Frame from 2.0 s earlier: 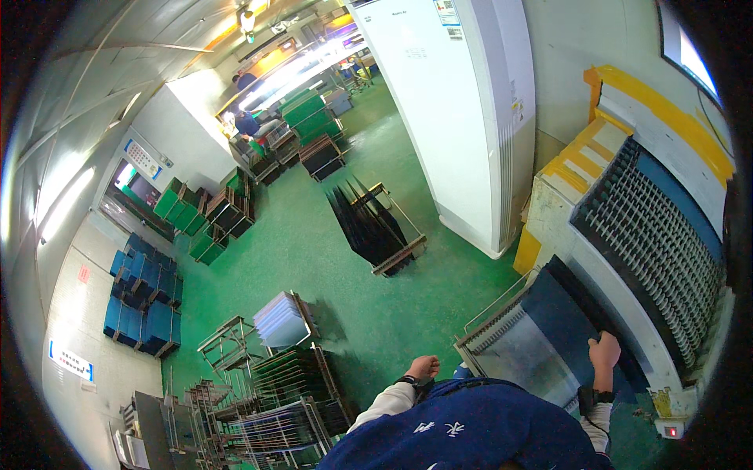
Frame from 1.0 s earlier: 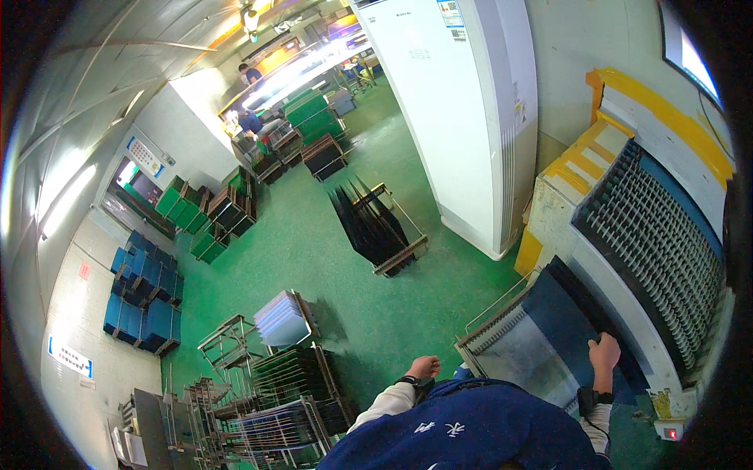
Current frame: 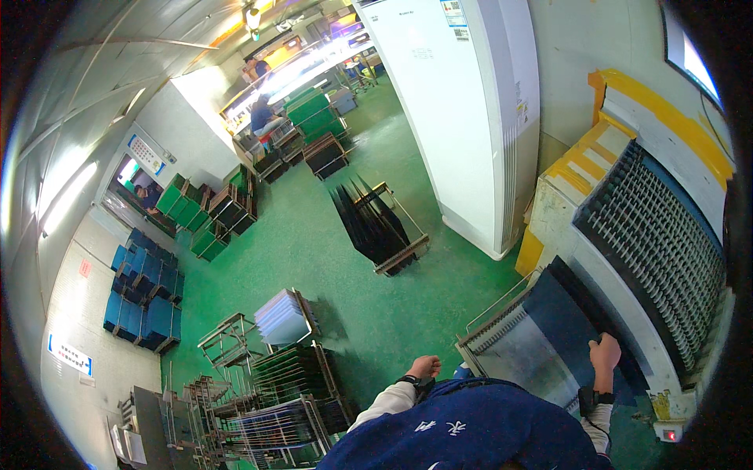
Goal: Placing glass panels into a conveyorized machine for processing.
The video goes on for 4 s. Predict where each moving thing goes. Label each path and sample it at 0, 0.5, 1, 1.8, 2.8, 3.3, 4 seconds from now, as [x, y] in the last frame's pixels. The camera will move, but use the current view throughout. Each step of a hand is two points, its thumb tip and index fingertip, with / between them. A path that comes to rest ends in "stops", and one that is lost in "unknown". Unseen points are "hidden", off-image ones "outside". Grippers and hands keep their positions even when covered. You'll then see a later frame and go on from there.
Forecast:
blue rectangular panel: [573, 329] [572, 330] [580, 329] [664, 238] [689, 240] stops
left hand: [437, 357]/[436, 361] [436, 356]/[438, 360] [441, 355]/[437, 358] [427, 357]/[424, 359] [427, 353]/[426, 357] [500, 284]/[500, 284] [608, 287]/[616, 278]
right hand: [593, 345]/[604, 338] [592, 346]/[603, 337] [614, 343]/[625, 332] [659, 344]/[670, 327] [670, 273]/[662, 274] [663, 224]/[656, 216] [638, 210]/[627, 203]

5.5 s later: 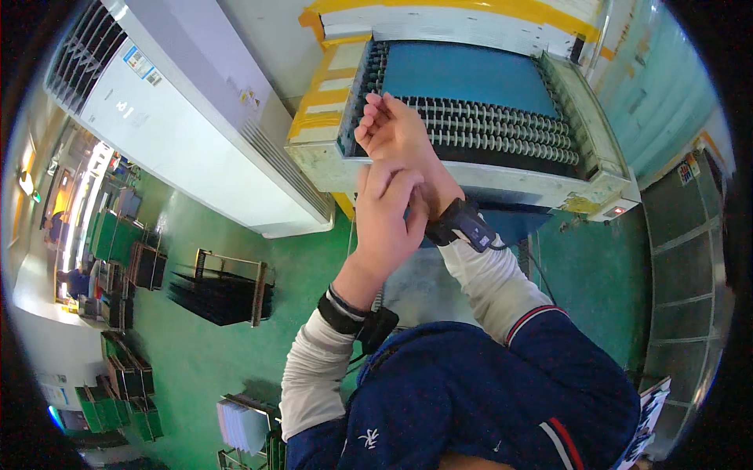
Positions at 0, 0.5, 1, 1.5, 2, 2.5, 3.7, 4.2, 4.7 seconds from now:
left hand: [410, 191]/[415, 178] [406, 174]/[429, 159] [421, 191]/[433, 163] [424, 202]/[432, 166] [431, 208]/[426, 169] [401, 196]/[418, 171] [416, 217]/[424, 177] [419, 221]/[423, 178] [415, 213]/[418, 175]
right hand: [389, 94]/[377, 99] [387, 81]/[366, 88] [392, 79]/[369, 87] [387, 82]/[367, 91] [376, 87]/[356, 95] [369, 95]/[346, 107] [376, 93]/[352, 112] [365, 97]/[343, 114] [368, 96]/[336, 111]

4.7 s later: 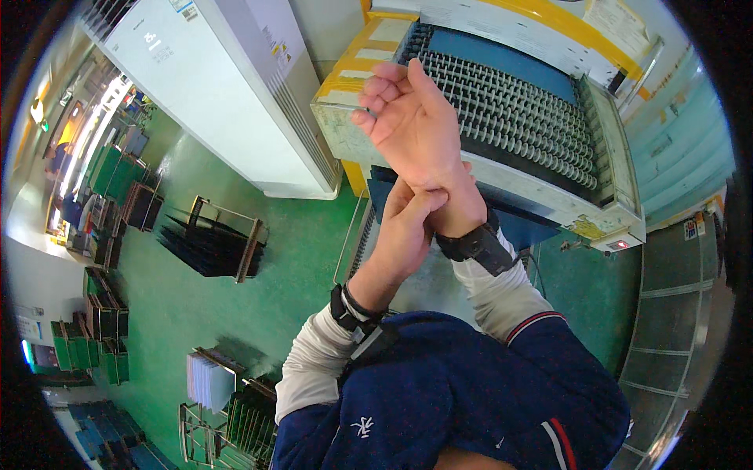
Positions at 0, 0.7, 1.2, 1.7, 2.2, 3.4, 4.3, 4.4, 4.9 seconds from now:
blue rectangular panel: [508, 227] [508, 227] [508, 227] [508, 227] [508, 227] [508, 227] [508, 227] [508, 227] [433, 214]
left hand: [442, 194]/[449, 158] [434, 177]/[452, 167] [424, 169]/[451, 168] [447, 196]/[453, 176] [443, 196]/[448, 177] [428, 199]/[434, 201] [305, 329]/[308, 331] [306, 333]/[310, 335] [317, 317]/[322, 316]
right hand: [421, 66]/[385, 72] [412, 77]/[393, 82] [409, 81]/[387, 91] [399, 89]/[378, 105] [382, 106]/[362, 132] [407, 120]/[396, 126] [464, 223]/[464, 210] [463, 223]/[464, 210] [471, 217]/[478, 213]

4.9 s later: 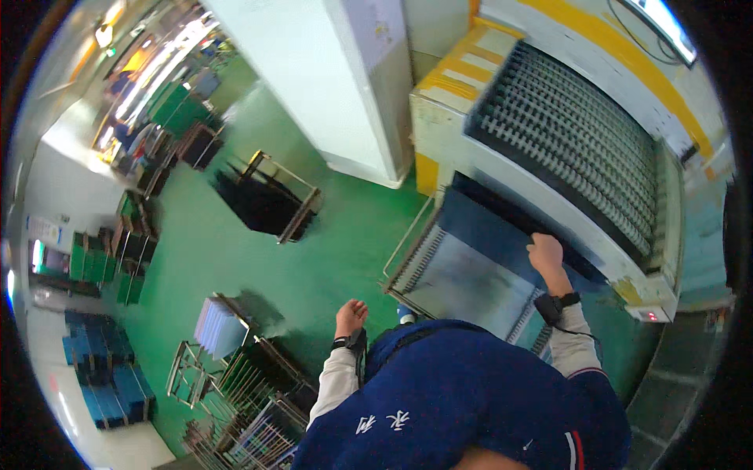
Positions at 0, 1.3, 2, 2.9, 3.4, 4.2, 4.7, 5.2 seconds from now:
blue rectangular panel: [500, 235] [582, 147] [596, 117] stops
right hand: [530, 247]/[537, 245] [610, 206]/[609, 205] [594, 170]/[583, 172] [598, 135]/[588, 132] [618, 137]/[604, 134] [625, 135]/[612, 141] [627, 125]/[612, 139] [602, 116]/[592, 127]

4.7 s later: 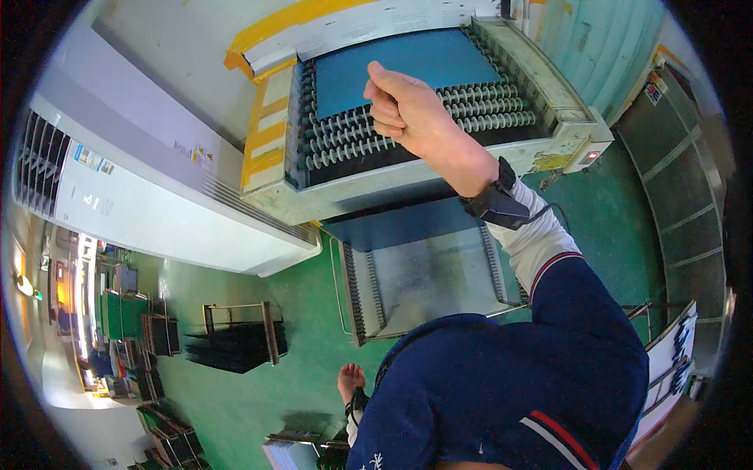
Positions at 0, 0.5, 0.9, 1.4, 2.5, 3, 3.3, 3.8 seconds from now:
left hand: [341, 367]/[345, 366] [343, 368]/[346, 367] [342, 365]/[344, 367] [343, 370]/[345, 369] [247, 365]/[257, 370] [220, 391]/[244, 402] [213, 407]/[240, 415] [215, 406]/[241, 417]
right hand: [378, 66]/[375, 93] [350, 87]/[353, 104] [365, 97]/[362, 107] [367, 142]/[368, 149] [429, 208]/[430, 193] [429, 202]/[425, 185] stops

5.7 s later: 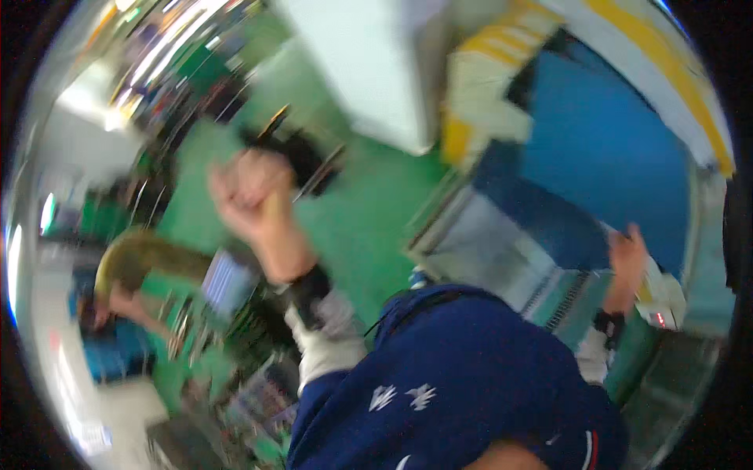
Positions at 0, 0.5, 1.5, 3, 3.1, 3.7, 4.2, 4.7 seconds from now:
blue rectangular panel: [606, 153] [624, 152] [614, 125] stops
left hand: [218, 165]/[230, 197] [235, 178]/[245, 206] [260, 158]/[267, 186] [362, 69]/[383, 104] [371, 70]/[393, 106] [438, 69]/[454, 110] [446, 73]/[451, 108] [428, 61]/[443, 96]
right hand: [625, 231]/[627, 225] [614, 199]/[612, 200] [610, 178]/[598, 177] [400, 199]/[386, 179] [405, 212]/[391, 187] [438, 230]/[396, 201] [419, 220]/[401, 200] [408, 236]/[387, 211]

